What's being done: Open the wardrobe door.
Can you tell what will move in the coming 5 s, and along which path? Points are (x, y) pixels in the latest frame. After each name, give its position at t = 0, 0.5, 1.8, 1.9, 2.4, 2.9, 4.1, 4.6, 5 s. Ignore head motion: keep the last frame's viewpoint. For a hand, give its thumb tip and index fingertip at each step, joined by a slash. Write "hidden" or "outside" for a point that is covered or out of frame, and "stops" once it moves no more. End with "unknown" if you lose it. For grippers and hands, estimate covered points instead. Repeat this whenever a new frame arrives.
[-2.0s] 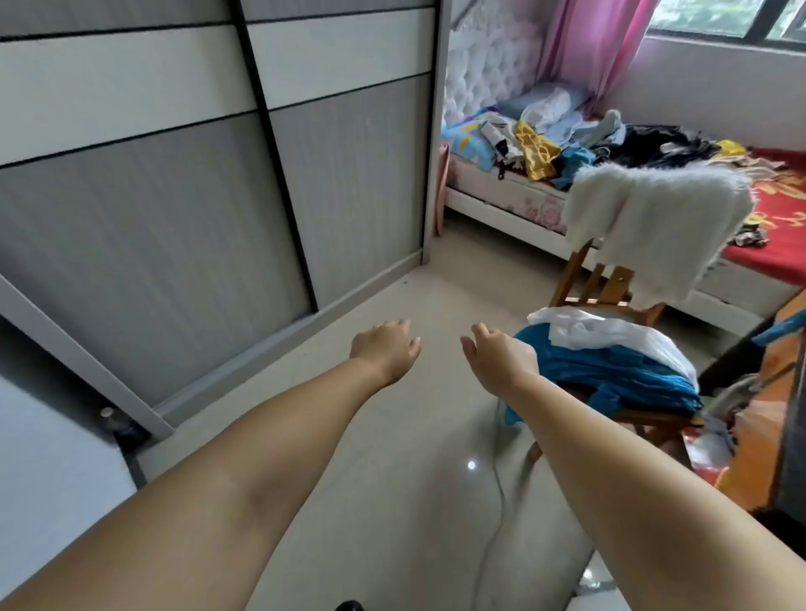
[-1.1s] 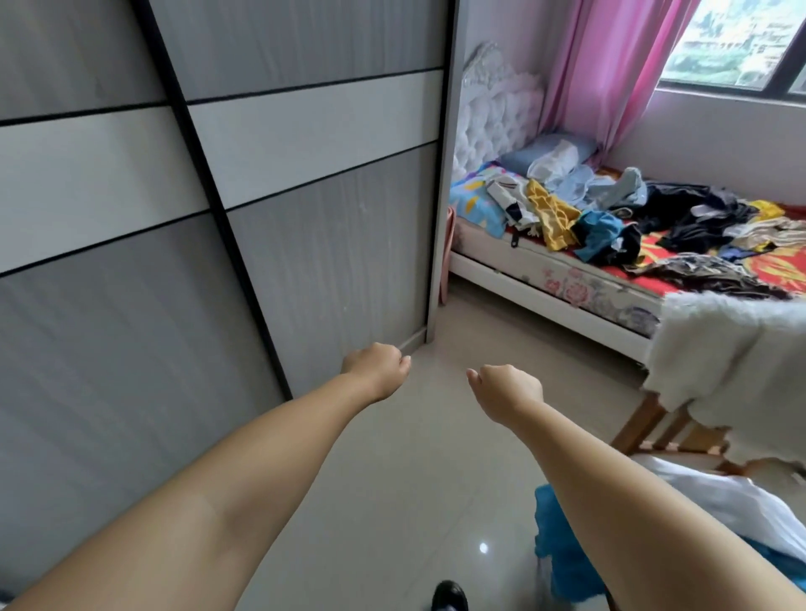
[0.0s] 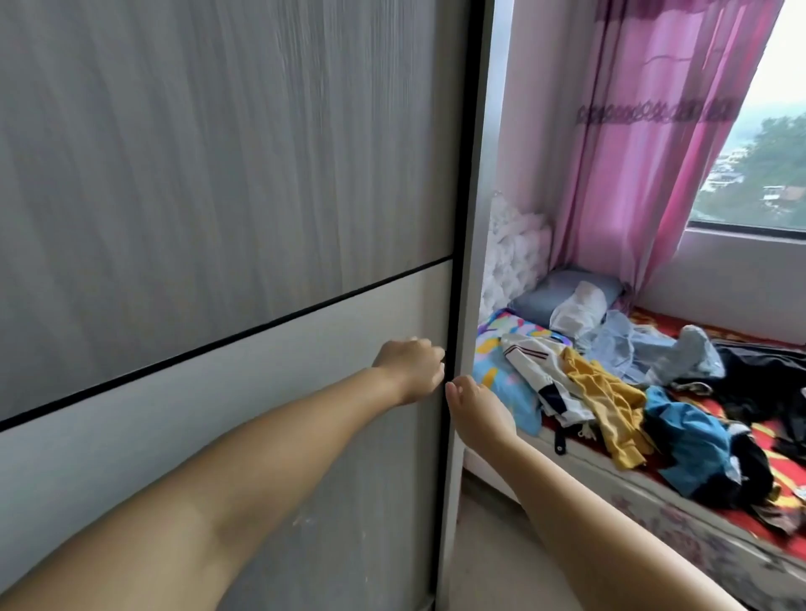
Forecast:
gray sliding wardrobe door with white stripe: (252, 328) (300, 285) (75, 420) (8, 465) outside hidden outside hidden hidden
left hand: (442, 356)/(432, 357) (447, 304)/(457, 288) (323, 363)/(330, 351) (296, 376)/(306, 357) (99, 474)/(111, 445) outside (235, 562)/(235, 538) (646, 575)/(624, 556) outside
right hand: (452, 382)/(454, 389) (432, 319)/(451, 311) (330, 375)/(332, 370) (305, 391)/(305, 388) (132, 505)/(138, 494) outside (313, 579)/(339, 529) outside/(729, 608) outside

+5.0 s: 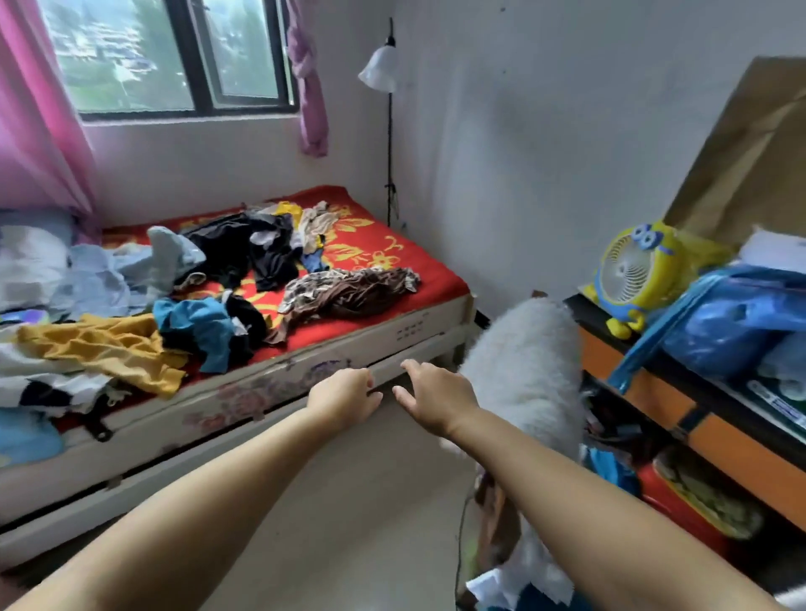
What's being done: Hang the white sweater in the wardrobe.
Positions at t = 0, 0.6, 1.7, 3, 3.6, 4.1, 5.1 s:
fluffy white sweater: (529, 372) (529, 372) (493, 352) (217, 570) outside outside outside
left hand: (381, 386)/(372, 379) (462, 381)/(456, 388) (430, 313)/(433, 311) (175, 325)/(190, 312) outside outside outside
right hand: (395, 382)/(405, 367) (515, 352)/(515, 344) (477, 287)/(486, 284) (280, 423)/(287, 421) outside outside outside

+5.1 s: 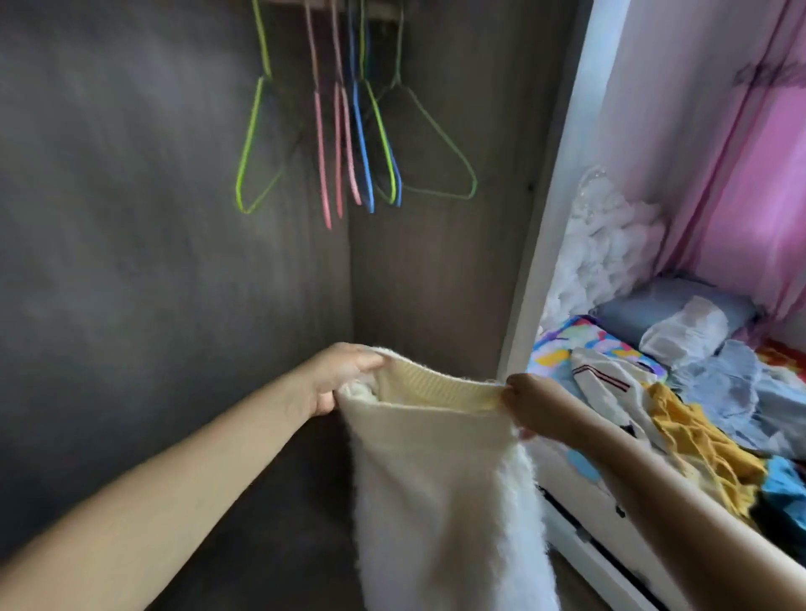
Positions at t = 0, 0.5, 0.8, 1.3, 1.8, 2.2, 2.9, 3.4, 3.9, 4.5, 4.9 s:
fluffy white sweater: (443, 498) (217, 432) (156, 407) (226, 467) (291, 509) (323, 507) (350, 495) (250, 497) outside outside outside
lime green hanger: (258, 139) (258, 139) (267, 144) (270, 277) (255, 323) (311, 398) (328, 392) (165, 365) outside outside outside
left hand: (384, 363)/(396, 363) (236, 280)/(226, 282) (169, 252)/(166, 258) (195, 317)/(192, 323) (236, 346)/(243, 360) (181, 378)/(188, 378) (262, 369)/(265, 355) (223, 416)/(199, 387) outside outside outside
right hand: (506, 394)/(510, 411) (235, 111)/(241, 133) (244, 100)/(252, 106) (259, 204)/(247, 224) (320, 322)/(309, 358) (340, 392)/(341, 426) (316, 403)/(328, 386) (143, 345)/(133, 332) outside outside outside

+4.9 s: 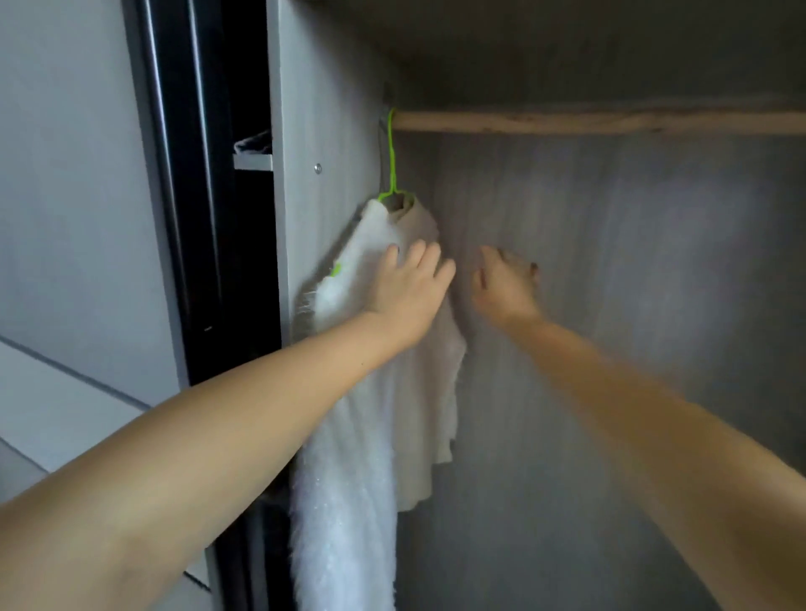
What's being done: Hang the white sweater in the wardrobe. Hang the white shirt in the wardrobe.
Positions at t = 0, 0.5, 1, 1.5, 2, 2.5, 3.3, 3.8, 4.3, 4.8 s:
left hand: (431, 284)/(446, 252) (625, 585)/(632, 549) outside unknown
right hand: (478, 269)/(482, 260) outside outside unknown

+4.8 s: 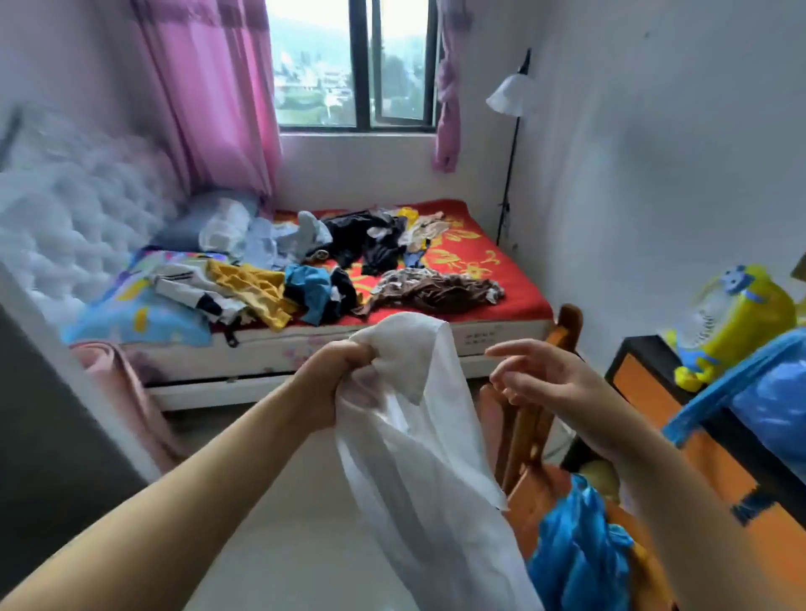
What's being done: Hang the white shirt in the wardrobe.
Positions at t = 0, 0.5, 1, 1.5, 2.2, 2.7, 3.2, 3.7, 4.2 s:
thin white shirt: (422, 460) (66, 530) (70, 449) outside outside outside outside outside outside
left hand: (375, 370)/(387, 372) outside outside outside outside outside outside outside outside
right hand: (496, 375)/(484, 355) (96, 342)/(67, 357) outside outside outside outside outside outside outside

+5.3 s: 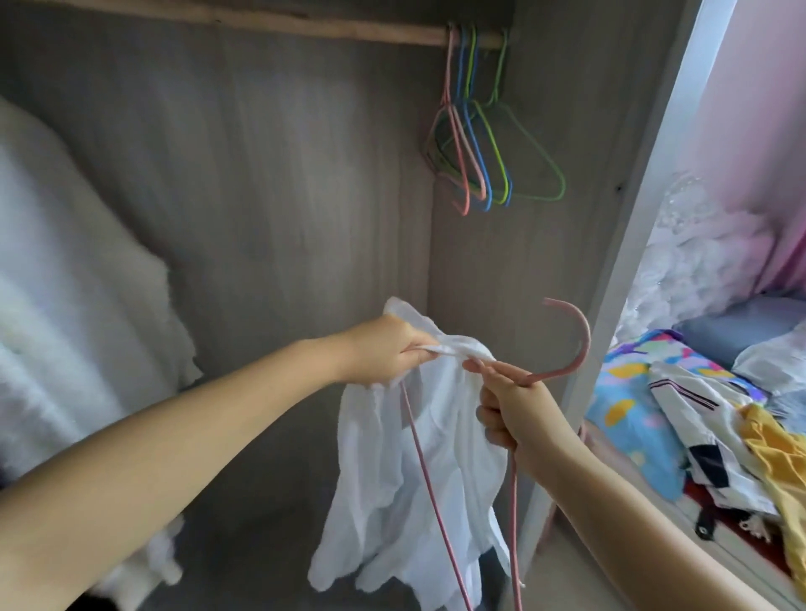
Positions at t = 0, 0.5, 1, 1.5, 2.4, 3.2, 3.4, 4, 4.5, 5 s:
thin white shirt: (416, 466) (405, 449) (394, 446) (353, 452) (368, 450) (388, 464) (377, 462) (334, 463) (321, 444) (350, 456)
pink hanger: (472, 441) (468, 437) (451, 415) (438, 399) (391, 363) (396, 372) (390, 364) (429, 366) (534, 381) (393, 365)
left hand: (433, 345)/(443, 350) (450, 376)/(415, 399) (401, 323)/(403, 335) (377, 314)/(362, 325) (324, 301)/(336, 304) (326, 328)/(308, 333) (321, 326)/(303, 334) (355, 328)/(343, 336) (285, 331)/(322, 296) (372, 303)/(381, 255)
right hand: (482, 372)/(459, 366) (481, 373)/(476, 374) (461, 371)/(436, 360) (398, 395)/(392, 420) (482, 395)/(481, 407) (516, 361)/(537, 376) (521, 353)/(538, 367) (432, 333)/(422, 320) (508, 350)/(482, 360) (360, 300)/(376, 312)

